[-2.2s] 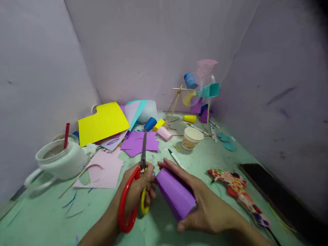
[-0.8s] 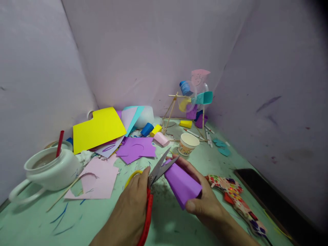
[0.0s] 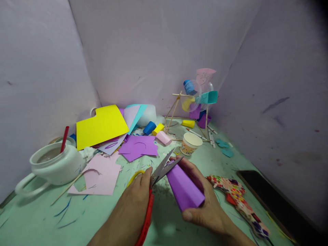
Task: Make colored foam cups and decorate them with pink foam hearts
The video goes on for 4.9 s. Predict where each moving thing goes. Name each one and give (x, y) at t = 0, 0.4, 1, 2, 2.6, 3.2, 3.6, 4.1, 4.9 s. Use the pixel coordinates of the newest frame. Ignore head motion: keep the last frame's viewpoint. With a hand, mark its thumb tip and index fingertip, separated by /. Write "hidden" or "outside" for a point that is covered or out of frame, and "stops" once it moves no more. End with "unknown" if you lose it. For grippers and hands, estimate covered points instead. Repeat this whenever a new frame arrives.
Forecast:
purple foam cup: (184, 187) (185, 187) (185, 180) (188, 182) (186, 187) (187, 188) (186, 188) (191, 187) (184, 190)
scissors with red and yellow handles: (149, 189) (149, 190) (139, 182) (140, 182) (150, 187) stops
left hand: (146, 198)/(157, 169) (144, 202)/(156, 171) (146, 181)/(149, 175) (148, 177)/(149, 165) (149, 203)/(154, 169) (148, 198)/(154, 169) (147, 199)/(155, 173) (150, 194)/(157, 169) unknown
right hand: (183, 217)/(177, 157) (182, 216)/(177, 158) (185, 204)/(180, 153) (206, 186)/(180, 156) (204, 204)/(181, 158) (204, 202)/(181, 157) (203, 204)/(179, 157) (211, 204)/(183, 155) (197, 213)/(179, 159)

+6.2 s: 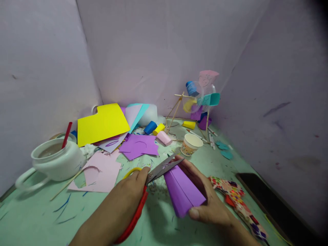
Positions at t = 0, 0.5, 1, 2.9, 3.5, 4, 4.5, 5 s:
purple foam cup: (183, 191) (185, 193) (185, 186) (179, 185) (183, 182) (172, 199) (169, 200) (173, 193)
scissors with red and yellow handles: (143, 186) (141, 184) (127, 173) hidden (118, 174) stops
left hand: (137, 194)/(153, 171) (136, 187)/(149, 174) (128, 173)/(130, 168) unknown
right hand: (191, 217)/(177, 159) (196, 221)/(177, 159) (198, 211)/(179, 156) (183, 209)/(179, 152) (198, 184)/(175, 159) (184, 220)/(165, 167) (182, 217)/(163, 168) (188, 208)/(167, 165)

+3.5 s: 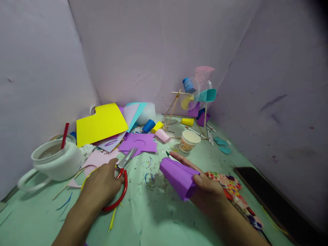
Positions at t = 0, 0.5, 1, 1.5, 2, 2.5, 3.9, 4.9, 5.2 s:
purple foam cup: (180, 178) (169, 194) (167, 195) (170, 188) (163, 186) (161, 196) (163, 205) stops
floral-patterned hot glue gun: (232, 189) (232, 189) (232, 189) (232, 189) (232, 189) (232, 189) (207, 198) (203, 204) (201, 204)
left hand: (119, 172)/(116, 162) (148, 175)/(152, 178) (141, 175)/(144, 181) (163, 193)/(151, 160) (160, 178)/(162, 164) (168, 194)/(166, 180) (174, 207)/(171, 197) (173, 210)/(172, 201) (169, 211)/(170, 201)
right hand: (193, 179)/(172, 156) (179, 213)/(162, 163) (178, 210)/(161, 165) (184, 202)/(165, 162) (165, 215)/(164, 157) (212, 192)/(214, 164) (207, 214)/(207, 220) (206, 217)/(188, 191) (203, 215)/(185, 194)

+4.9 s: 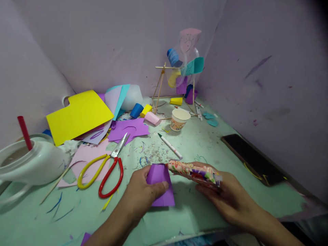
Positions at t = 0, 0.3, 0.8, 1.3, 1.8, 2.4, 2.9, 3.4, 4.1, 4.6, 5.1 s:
purple foam cup: (160, 184) (160, 185) (161, 186) (160, 186) (161, 186) (160, 186) (159, 185) (161, 185) (191, 178) (199, 177) (195, 172)
floral-patterned hot glue gun: (197, 174) (195, 175) (192, 177) (194, 176) (191, 176) (192, 175) (200, 168) (208, 146) stops
left hand: (170, 185)/(168, 177) (166, 187)/(166, 178) (167, 188)/(167, 181) (165, 188)/(166, 179) (166, 189)/(166, 181) (166, 189)/(166, 182) (170, 184)/(166, 177) (163, 172)/(163, 173) (162, 169)/(172, 180) (154, 164)/(161, 168) (156, 167)/(163, 168)
right hand: (200, 184)/(182, 166) (198, 183)/(179, 169) (200, 186)/(182, 172) (200, 183)/(182, 170) (200, 184)/(182, 169) (201, 183)/(181, 169) (200, 179)/(186, 167) (210, 151)/(216, 159) (191, 185)/(182, 158) (194, 188)/(195, 175) (197, 174)/(191, 171)

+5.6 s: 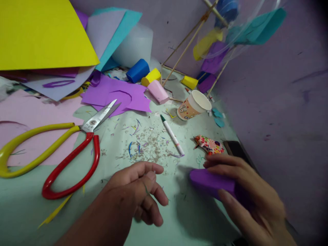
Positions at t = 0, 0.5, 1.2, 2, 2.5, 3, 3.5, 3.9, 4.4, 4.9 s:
purple foam cup: (218, 187) (227, 228) (197, 194) (201, 196) (198, 194) (198, 194) (200, 196) (207, 219) outside outside
left hand: (160, 171)/(165, 169) (192, 226)/(181, 172) (187, 209)/(175, 170) (154, 166)/(154, 153) (155, 170)/(157, 159) (155, 170)/(156, 158) (156, 166)/(154, 157) (155, 166)/(153, 156) (149, 149)/(166, 153) (141, 146)/(170, 151)
right hand: (219, 189)/(210, 174) outside/(228, 203) (190, 220)/(199, 166) (196, 196)/(191, 194) (194, 195)/(189, 192) (194, 195)/(190, 191) (195, 195)/(191, 192) (203, 217)/(196, 209) unknown

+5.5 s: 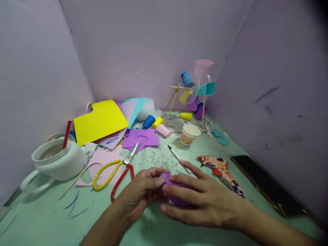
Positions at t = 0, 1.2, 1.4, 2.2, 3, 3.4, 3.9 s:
purple foam cup: (176, 190) (185, 178) (182, 187) (177, 185) (184, 195) (183, 200) (188, 186)
left hand: (167, 179)/(170, 172) (167, 175)/(167, 165) (167, 173)/(169, 169) (166, 178)/(168, 171) (164, 170)/(161, 164) (170, 175)/(166, 168) (169, 171)/(170, 170)
right hand: (178, 205)/(164, 211) (182, 192)/(187, 164) (177, 218)/(183, 170) (178, 200)/(183, 171) (178, 206)/(184, 180) (178, 209)/(183, 185) (186, 200)/(190, 168)

